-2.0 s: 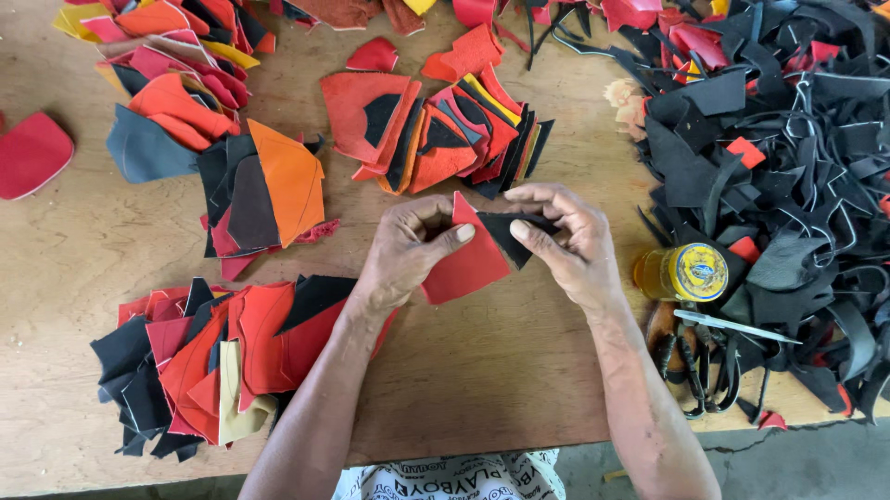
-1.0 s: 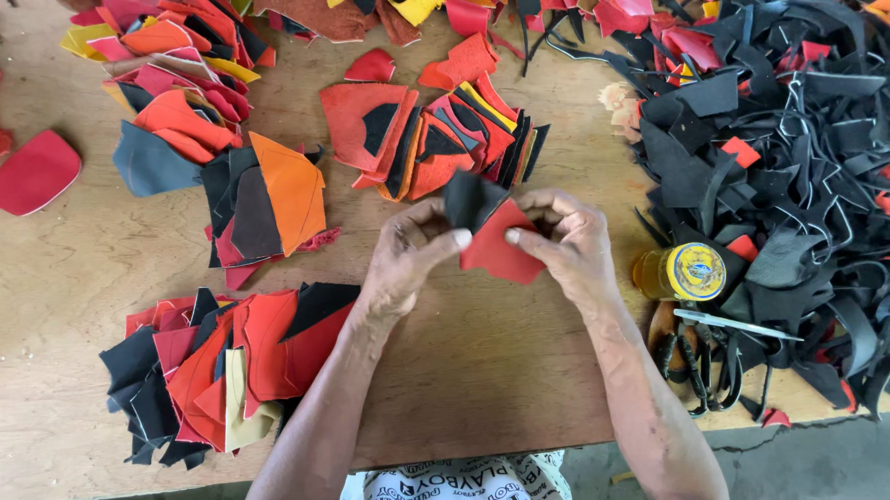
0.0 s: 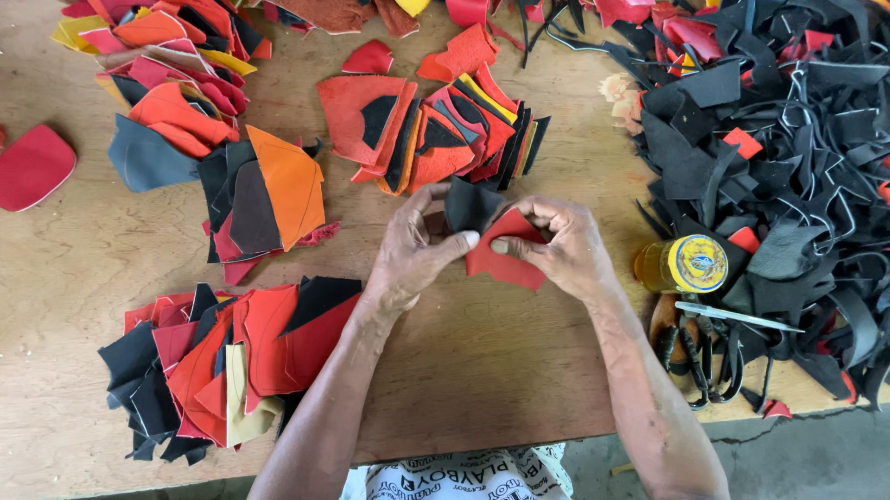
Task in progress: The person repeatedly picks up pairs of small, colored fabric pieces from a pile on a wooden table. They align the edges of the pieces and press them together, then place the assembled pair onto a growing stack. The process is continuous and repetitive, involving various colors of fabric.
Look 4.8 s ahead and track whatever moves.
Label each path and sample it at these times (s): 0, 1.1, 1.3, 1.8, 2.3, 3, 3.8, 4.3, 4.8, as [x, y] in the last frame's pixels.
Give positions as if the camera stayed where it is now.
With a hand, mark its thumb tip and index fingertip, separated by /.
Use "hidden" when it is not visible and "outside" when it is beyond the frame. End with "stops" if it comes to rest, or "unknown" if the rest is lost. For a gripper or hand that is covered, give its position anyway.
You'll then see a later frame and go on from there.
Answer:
red leather piece: [506, 253] [518, 220] [522, 241] [520, 239] [518, 242] [515, 243] [518, 242] [515, 251] [516, 251]
black triangular leather piece: [470, 206] [446, 212] [466, 225] [463, 220] [466, 222] [467, 220] [468, 224] stops
left hand: [473, 238]/[461, 195] [465, 234]/[467, 211] [478, 250]/[484, 221] [479, 242]/[477, 220] [478, 245]/[479, 223] [486, 238]/[489, 220] [477, 232]/[477, 218] [481, 240]/[481, 224] [485, 243]/[485, 224]
right hand: [495, 248]/[502, 229] [525, 221]/[534, 185] [512, 262]/[522, 218] [499, 249]/[513, 228] [496, 249]/[511, 228] [501, 238]/[515, 233] [498, 248]/[515, 227] [502, 256]/[510, 244] [501, 257]/[510, 245]

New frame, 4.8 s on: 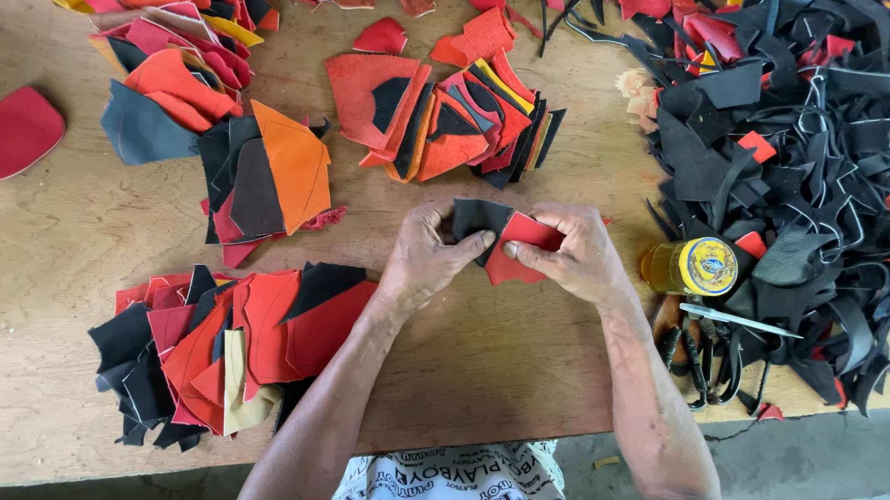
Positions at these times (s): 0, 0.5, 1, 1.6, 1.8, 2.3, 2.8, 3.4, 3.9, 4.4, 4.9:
left hand: [492, 237]/[492, 218] [493, 239]/[494, 219] [493, 238]/[491, 216] [493, 240]/[490, 211] [494, 243]/[492, 213] [494, 243]/[493, 200] [494, 234]/[491, 207] [495, 230]/[493, 200] [495, 228]/[491, 201] [492, 224]/[494, 216] [496, 229]/[496, 227]
right hand: [508, 252]/[517, 240] [509, 252]/[522, 246] [511, 251]/[519, 244] [512, 246]/[524, 231] [523, 241]/[523, 220] [520, 236]/[523, 215] [519, 238]/[523, 216] [513, 236]/[515, 217] [511, 233]/[513, 216] [511, 227]/[513, 221] [508, 228]/[510, 226]

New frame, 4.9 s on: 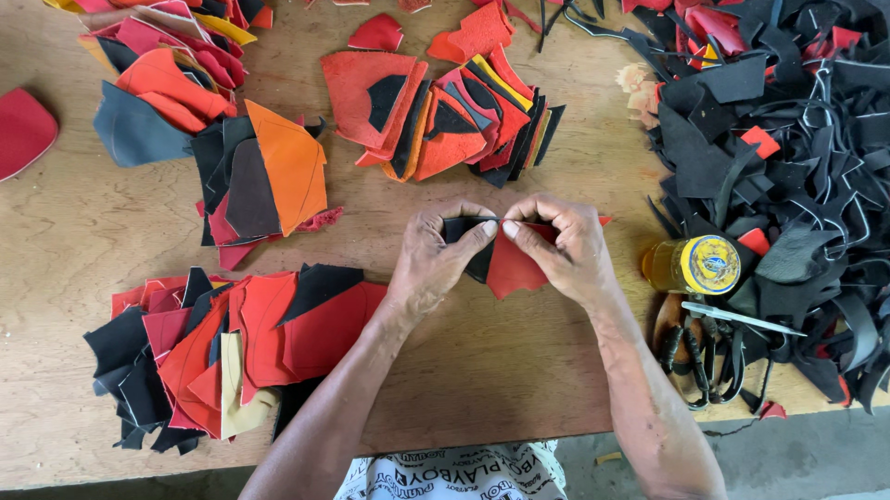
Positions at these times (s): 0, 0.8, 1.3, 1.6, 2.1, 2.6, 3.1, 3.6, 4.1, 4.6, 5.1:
black triangular leather piece: [469, 235] [472, 228] [470, 235] [474, 235] [471, 263] stops
small red-orange triangular scrap: [605, 219] [605, 219] [605, 219] [598, 222] [588, 226] [497, 263] [483, 239] [481, 269] [487, 238] [494, 215] [506, 219]
left hand: [494, 227]/[494, 226] [486, 236]/[490, 210] [484, 238]/[494, 218] [489, 241]/[492, 202] [471, 272]/[480, 241] [472, 280]/[471, 238] [464, 282]/[460, 245] stops
right hand: [506, 226]/[508, 225] [508, 242]/[509, 234] [509, 239]/[506, 232] [513, 238]/[514, 229] [592, 238]/[585, 204] [514, 276]/[517, 258] [497, 250]/[502, 236] [504, 278]/[505, 265] [502, 250]/[501, 233] [497, 221]/[508, 215] [502, 235]/[502, 226]

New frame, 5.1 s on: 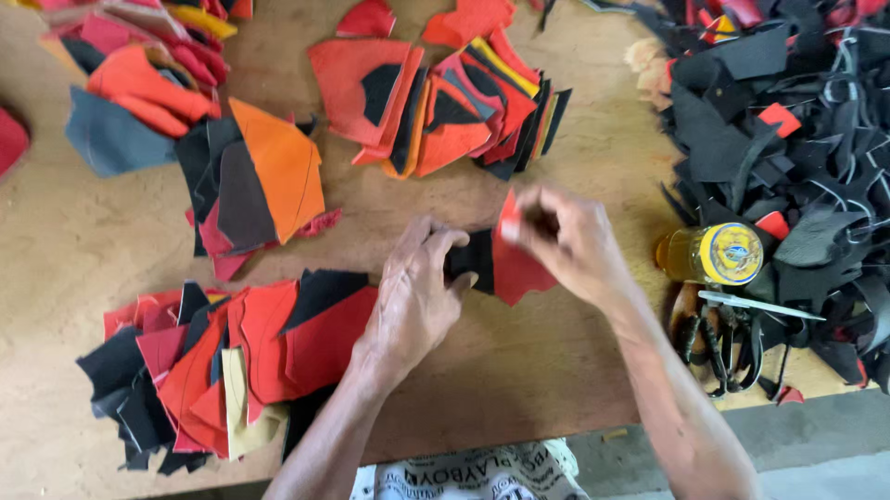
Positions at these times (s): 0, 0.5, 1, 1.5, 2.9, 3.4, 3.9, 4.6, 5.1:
red leather piece: [523, 267] [523, 267] [515, 275] [507, 267] [267, 181] [255, 196] stops
black triangular leather piece: [473, 257] [473, 257] [466, 225] [472, 205] [304, 68] [271, 115] stops
small red-orange triangular scrap: [509, 214] [536, 184] [546, 183] [546, 183] [546, 183] [546, 183] [542, 181] hidden hidden
bunch of orange-red and black leather pieces: [370, 96] [370, 96] [370, 96] [370, 96] [370, 96] [370, 96] [370, 96] [397, 75] [402, 91]
left hand: [469, 278]/[462, 237] [467, 269]/[466, 230] [480, 246]/[484, 225] [461, 245]/[461, 211] [394, 212]/[429, 194] [401, 215]/[429, 203] [474, 232]/[465, 197] [451, 126]/[449, 78] [424, 137]/[412, 98]
right hand: [505, 231]/[505, 221] [535, 182]/[548, 172] [495, 239]/[495, 227] [515, 213]/[503, 208] [309, 164]/[308, 121] [325, 186]/[303, 141] [538, 194]/[552, 173] [569, 157]/[584, 122] [573, 153]/[584, 120]

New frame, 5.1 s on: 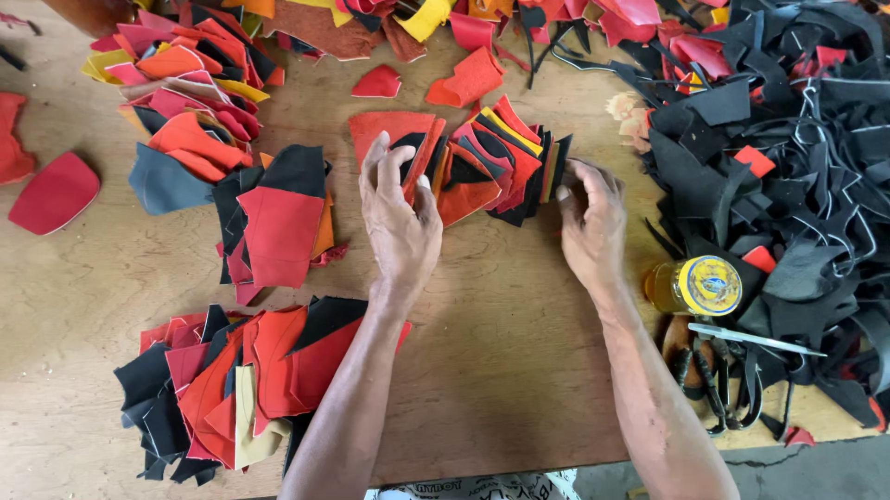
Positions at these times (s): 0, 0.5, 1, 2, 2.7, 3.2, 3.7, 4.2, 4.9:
tan rectangular leather piece: [549, 169] [549, 169] [549, 169] [544, 167] [573, 188] [558, 164] [457, 219] [464, 249] [444, 245]
black jagged-edged leather piece: [562, 160] [562, 160] [562, 160] [557, 160] [588, 149] [566, 180] [454, 260] [493, 362] [516, 231]
left hand: [421, 183]/[409, 151] [436, 208]/[415, 143] [445, 186]/[435, 168] [525, 207]/[509, 152] [510, 209]/[531, 164] [527, 202]/[520, 149] [439, 231]/[445, 218] [438, 235]/[445, 230] [449, 246]/[435, 218]
right hand: [560, 193]/[567, 164] [553, 183]/[565, 163] [553, 184]/[563, 165] [540, 204]/[551, 165] [607, 185]/[600, 161] [577, 195]/[596, 184] [473, 278]/[455, 235] [504, 343]/[490, 338] [511, 233]/[514, 198]

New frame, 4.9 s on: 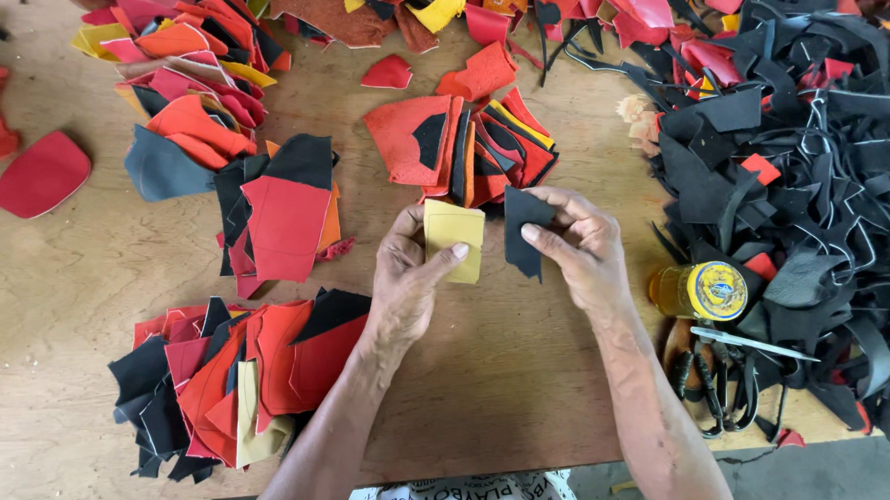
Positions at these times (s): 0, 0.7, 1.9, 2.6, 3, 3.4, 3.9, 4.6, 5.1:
tan rectangular leather piece: [453, 242] [450, 244] [448, 244] [448, 244] [447, 245] [462, 251] [466, 255] [467, 256] [459, 250]
black jagged-edged leather piece: [526, 229] [501, 246] [499, 248] [499, 249] [498, 250] [505, 262] [512, 269] [513, 274] [506, 262]
left hand: [465, 244]/[449, 214] [457, 234]/[455, 211] [456, 233]/[458, 215] [454, 233]/[456, 217] [457, 234]/[459, 219] [472, 244]/[473, 225] [477, 243]/[480, 226] [482, 249]/[483, 231] [472, 240]/[471, 225]
right hand: [526, 232]/[529, 196] [500, 243]/[507, 207] [497, 244]/[501, 211] [494, 247]/[499, 213] [495, 246]/[499, 213] [504, 235]/[504, 221] [506, 236]/[507, 228] [505, 240]/[506, 232] [502, 248]/[501, 225]

